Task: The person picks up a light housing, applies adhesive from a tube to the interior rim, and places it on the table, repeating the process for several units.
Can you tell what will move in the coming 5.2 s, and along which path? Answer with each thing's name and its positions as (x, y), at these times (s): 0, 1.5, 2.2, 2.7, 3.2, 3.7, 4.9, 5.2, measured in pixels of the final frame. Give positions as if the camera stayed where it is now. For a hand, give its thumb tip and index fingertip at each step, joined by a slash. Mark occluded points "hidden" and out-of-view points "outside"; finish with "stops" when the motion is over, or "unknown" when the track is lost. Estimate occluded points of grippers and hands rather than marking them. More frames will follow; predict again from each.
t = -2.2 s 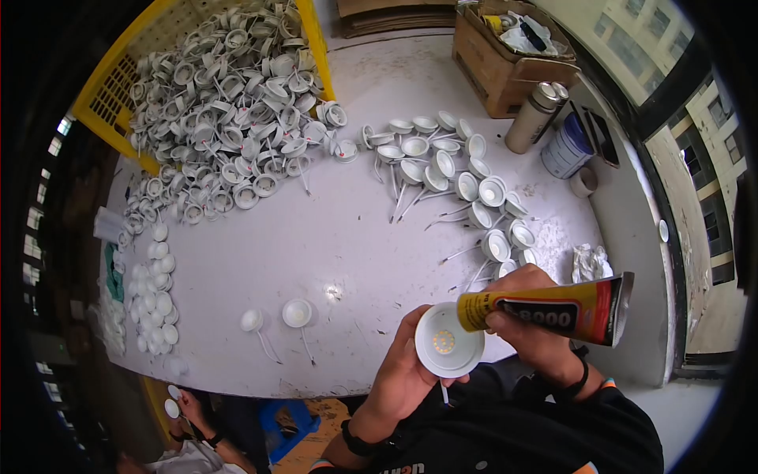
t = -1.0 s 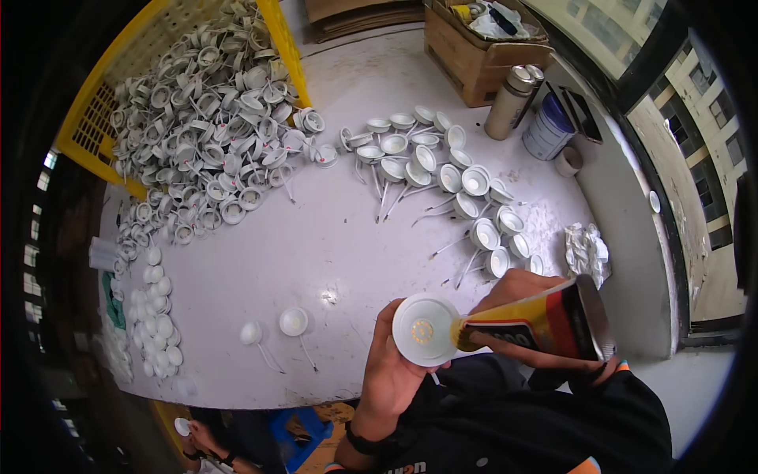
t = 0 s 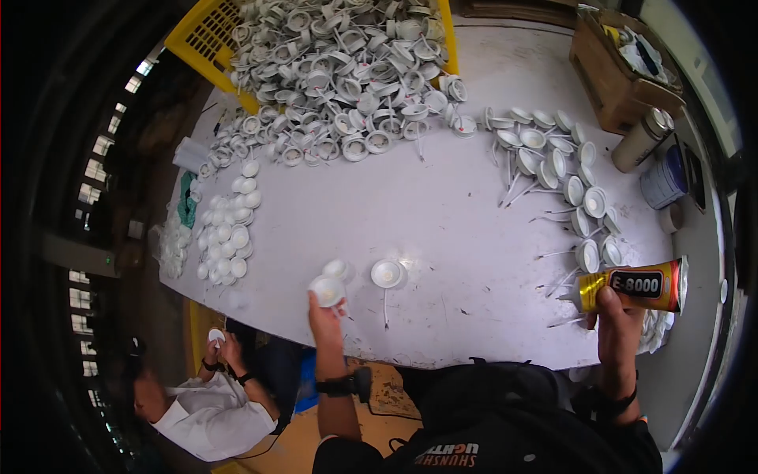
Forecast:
E-8000 adhesive tube: (634, 286) (666, 229) (663, 281) (655, 297) (652, 300) (652, 324) (637, 265) (637, 253)
white round light housing: (327, 290) (401, 224) hidden hidden hidden hidden hidden hidden
white round light housing: (527, 161) (519, 170) (589, 283) (591, 299) (595, 296) (597, 291) (308, 293) (318, 269)
left hand: (309, 293)/(326, 285) (508, 175)/(496, 175) (529, 271)/(565, 269) (544, 290)/(571, 281) (548, 290)/(573, 284) (533, 290)/(555, 279) (295, 294)/(309, 292) (298, 276)/(300, 279)
right hand: (606, 289)/(606, 278) (651, 226)/(646, 226) (624, 281)/(631, 262) (613, 296)/(621, 272) (611, 297)/(616, 275) (620, 317)/(628, 286) (610, 267)/(609, 260) (609, 257)/(609, 251)

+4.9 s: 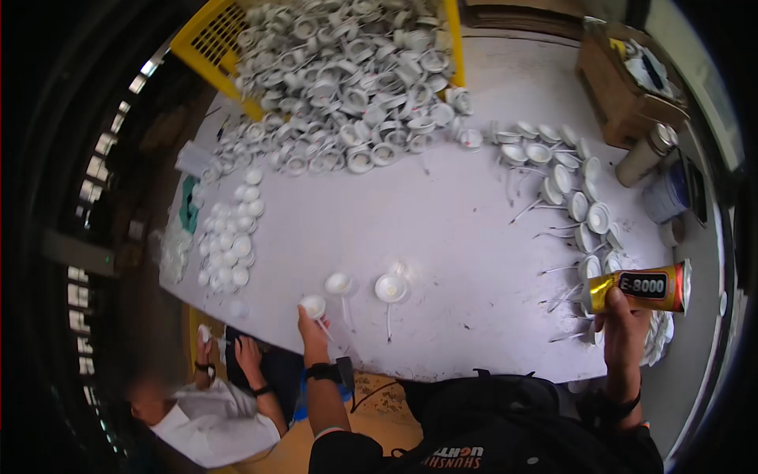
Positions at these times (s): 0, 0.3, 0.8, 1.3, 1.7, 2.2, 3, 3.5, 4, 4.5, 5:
E-8000 adhesive tube: (640, 287) (641, 275) (652, 239) (647, 232) (660, 252) (667, 304) (655, 324) (656, 331) (651, 351) (634, 322) (657, 298)
white round light housing: (311, 307) (323, 284) (323, 284) hidden hidden hidden hidden hidden hidden hidden hidden
white round light housing: (513, 154) (513, 154) (513, 154) (503, 165) (489, 199) (571, 321) (572, 338) (571, 333) (564, 327) (564, 328) (448, 301)
left hand: (297, 305)/(311, 304) (301, 288)/(303, 290) (499, 166)/(498, 174) (498, 166)/(491, 177) (487, 206)/(493, 209) (533, 302)/(564, 297) (544, 323)/(570, 313) (541, 316)/(568, 311) (531, 313)/(559, 302) (531, 308)/(572, 310) (410, 291)/(453, 279)
right hand: (614, 289)/(613, 281) (614, 279)/(614, 272) (632, 237)/(629, 238) (629, 231)/(625, 233) (638, 252)/(634, 249) (631, 308)/(635, 287) (612, 324)/(623, 302) (622, 315)/(623, 311) (616, 352)/(623, 327) (594, 316)/(599, 302) (642, 295)/(632, 279)

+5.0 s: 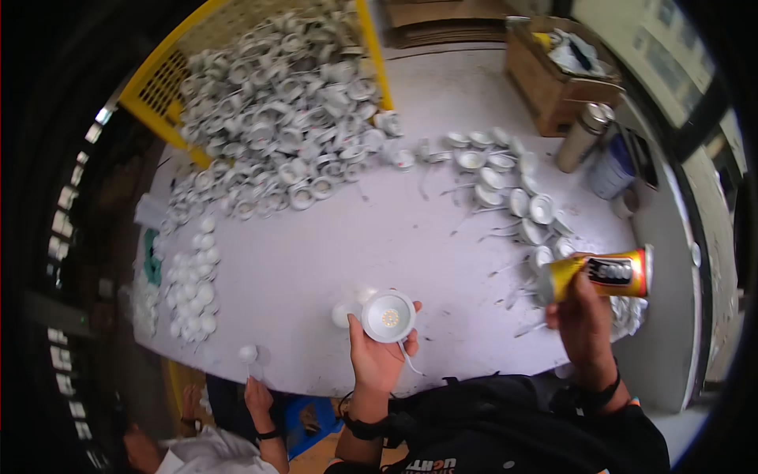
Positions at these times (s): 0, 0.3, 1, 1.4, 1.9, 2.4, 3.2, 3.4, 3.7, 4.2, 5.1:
E-8000 adhesive tube: (599, 274) (572, 258) (583, 209) (581, 206) (585, 211) (585, 208) (611, 261) (609, 281) (602, 294) (598, 300) (601, 326)
white round light housing: (388, 316) (293, 318) (295, 308) (295, 308) (295, 308) (295, 308) (295, 308) (295, 308) (295, 308) hidden hidden
white round light housing: (438, 155) (438, 155) (438, 155) (435, 156) (432, 146) (427, 170) (498, 292) (514, 314) (523, 310) (522, 312) (516, 310)
left hand: (352, 313)/(392, 295) (278, 314)/(295, 311) (409, 184)/(411, 187) (437, 160)/(424, 170) (437, 152)/(421, 153) (422, 173)/(407, 173) (448, 290)/(493, 281) (468, 308)/(502, 297) (480, 309)/(508, 292) (479, 310)/(509, 294) (466, 311)/(489, 296)
right hand: (580, 275)/(569, 262) (559, 265)/(552, 257) (561, 217)/(554, 215) (562, 212)/(556, 210) (566, 215)/(561, 212) (566, 213)/(561, 213) (579, 272)/(575, 253) (568, 292)/(567, 267) (553, 307)/(558, 280) (549, 306)/(551, 282) (560, 334)/(559, 309)

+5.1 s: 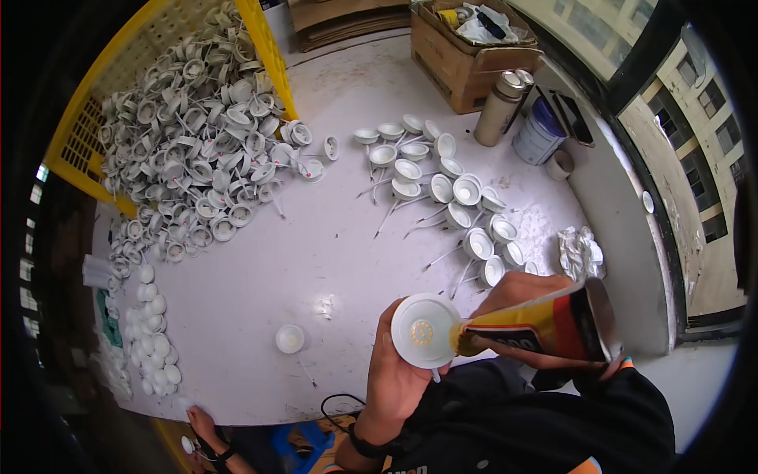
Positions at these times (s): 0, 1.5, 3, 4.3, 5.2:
E-8000 adhesive tube: (539, 327) (535, 227) (542, 234) (532, 294) (538, 330)
white round light housing: (426, 331) (232, 337) (232, 337) hidden hidden
white round light housing: (406, 187) (406, 187) (381, 279) (440, 332) (428, 331)
left hand: (382, 331)/(409, 306) (240, 309)/(232, 308) (361, 277)/(391, 268) (398, 329)/(423, 299) (385, 334)/(404, 299)
right hand: (491, 342)/(482, 318) (502, 244)/(500, 238) (508, 251)/(504, 237) (474, 312)/(468, 286) (494, 333)/(489, 301)

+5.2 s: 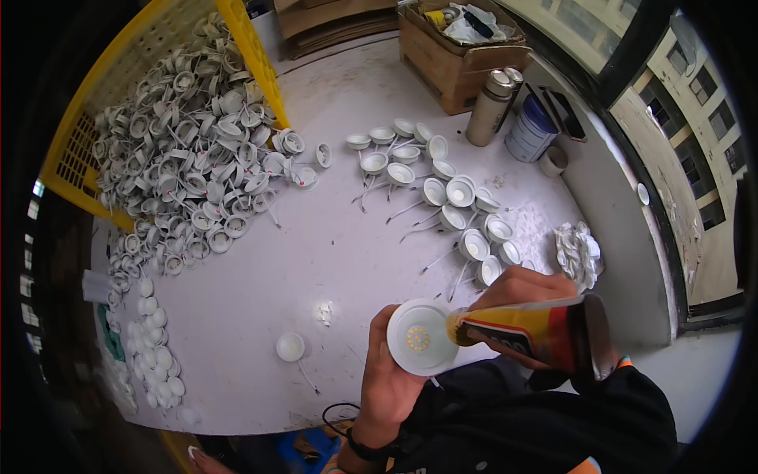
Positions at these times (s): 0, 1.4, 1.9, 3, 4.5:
E-8000 adhesive tube: (533, 332) (525, 252) (521, 216) (538, 205) (535, 284)
white round light housing: (423, 337) (251, 360) (252, 343) hidden hidden
white round light housing: (400, 173) (400, 173) (400, 173) (386, 193) (450, 306)
left hand: (381, 341)/(399, 305) (236, 359)/(251, 356) (295, 277)/(297, 273) (386, 199)/(388, 204) (407, 312)/(435, 288)
right hand: (489, 337)/(481, 306) (489, 275)/(489, 261) (491, 233)/(489, 228) (509, 218)/(509, 209) (477, 294)/(473, 276)

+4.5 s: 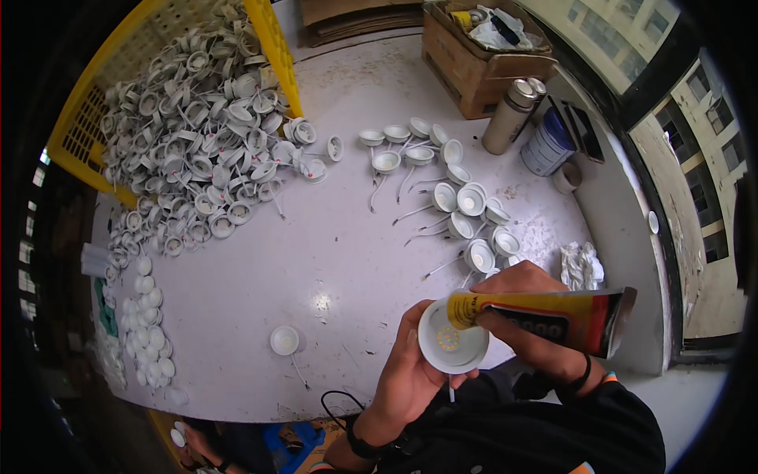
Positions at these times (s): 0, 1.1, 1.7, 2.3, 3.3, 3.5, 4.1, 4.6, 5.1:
E-8000 adhesive tube: (541, 319) (516, 306) (524, 269) (517, 211) (535, 223) (543, 250) (538, 289) (532, 308) (533, 324)
white round light housing: (454, 335) (452, 345) (239, 348) (253, 290) hidden hidden hidden hidden hidden
white round light housing: (386, 161) (386, 161) (386, 161) (386, 161) (391, 248) (417, 282) (442, 324) (444, 319) (429, 319)
left hand: (408, 329)/(438, 305) (394, 325)/(426, 303) (225, 346)/(241, 343) (354, 206)/(358, 208) (384, 254)/(401, 248) (380, 282)/(412, 268) (396, 315)/(426, 294) (398, 314)/(427, 290) (387, 320)/(415, 295)
right hand: (482, 321)/(480, 303) (458, 319)/(464, 299) (486, 289)/(485, 278) (491, 224)/(484, 225) (504, 234)/(501, 228) (501, 265)/(501, 247) (483, 307)/(482, 275) (467, 311)/(469, 292) (484, 312)/(486, 284)

